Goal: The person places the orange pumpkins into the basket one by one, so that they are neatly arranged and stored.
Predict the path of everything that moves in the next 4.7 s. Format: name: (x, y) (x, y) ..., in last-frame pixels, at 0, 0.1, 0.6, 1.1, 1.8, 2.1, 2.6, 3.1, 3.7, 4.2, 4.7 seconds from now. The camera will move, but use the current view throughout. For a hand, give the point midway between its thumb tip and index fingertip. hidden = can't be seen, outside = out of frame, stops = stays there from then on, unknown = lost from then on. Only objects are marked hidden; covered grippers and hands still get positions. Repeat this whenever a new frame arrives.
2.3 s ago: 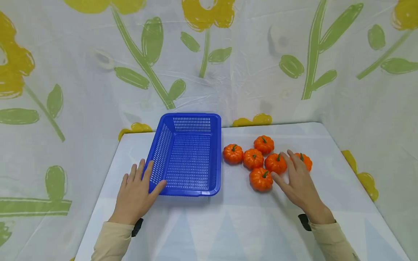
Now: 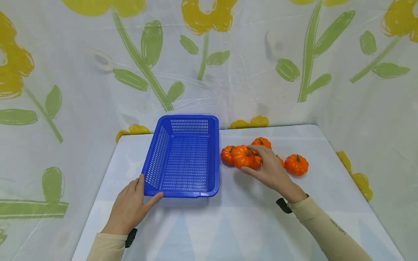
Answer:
small orange pumpkin: (243, 157) (238, 154) (215, 141) (188, 140) (166, 155) (166, 167) (168, 172) stops
right hand: (243, 158) (238, 155) (214, 141) (187, 141) (164, 156) (164, 167) (166, 172) (166, 175) (163, 172) (161, 167) (191, 156)

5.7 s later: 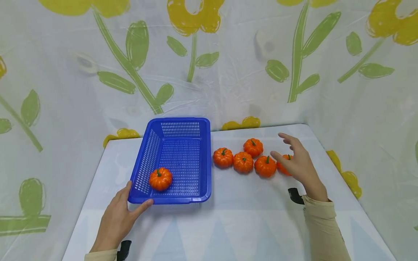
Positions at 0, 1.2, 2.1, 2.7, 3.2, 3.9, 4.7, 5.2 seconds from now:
small orange pumpkin: (285, 165) (288, 165) (288, 165) (294, 161) (292, 148) (252, 147) (228, 148) (209, 152)
right hand: (275, 144) (288, 161) (289, 162) (295, 158) (294, 147) (252, 147) (228, 149) (208, 152)

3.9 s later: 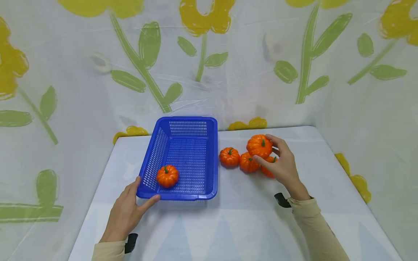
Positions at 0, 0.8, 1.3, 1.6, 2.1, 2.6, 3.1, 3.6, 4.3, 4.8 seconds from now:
small orange pumpkin: (259, 146) (235, 147) (216, 151) (207, 154) (195, 162) (192, 174) (193, 178) stops
right hand: (259, 147) (234, 148) (215, 151) (204, 155) (192, 163) (187, 174) (189, 178) (188, 178) (187, 173) (212, 153)

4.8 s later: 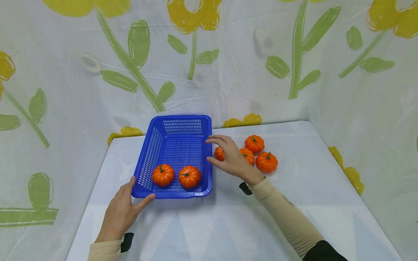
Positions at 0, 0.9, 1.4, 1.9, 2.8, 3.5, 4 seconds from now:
small orange pumpkin: (266, 162) (266, 162) (266, 163) (266, 163) (271, 157) (250, 147) (225, 147)
right hand: (206, 151) (263, 150) (265, 160) (265, 162) (269, 156) (248, 147) (223, 146)

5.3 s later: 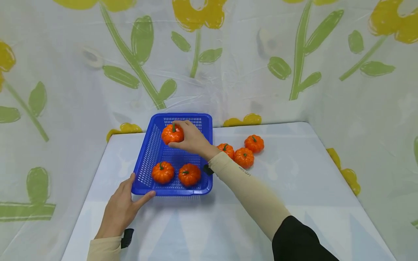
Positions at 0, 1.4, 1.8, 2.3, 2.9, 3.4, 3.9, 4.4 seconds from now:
small orange pumpkin: (172, 135) (166, 152) stops
right hand: (169, 134) (163, 151) (164, 151) (164, 151) (162, 145) (171, 139) (203, 138) (234, 142)

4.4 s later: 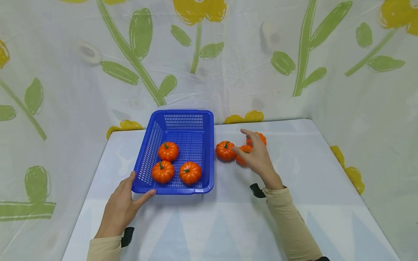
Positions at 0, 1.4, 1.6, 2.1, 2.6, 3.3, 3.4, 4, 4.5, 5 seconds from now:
small orange pumpkin: (245, 156) (246, 155) (246, 156) (246, 158) (247, 154) (239, 144) (237, 144) (221, 142) (205, 137) (189, 140)
right hand: (236, 140) (245, 155) (246, 156) (246, 158) (247, 154) (239, 145) (236, 145) (220, 143) (203, 137) (188, 140)

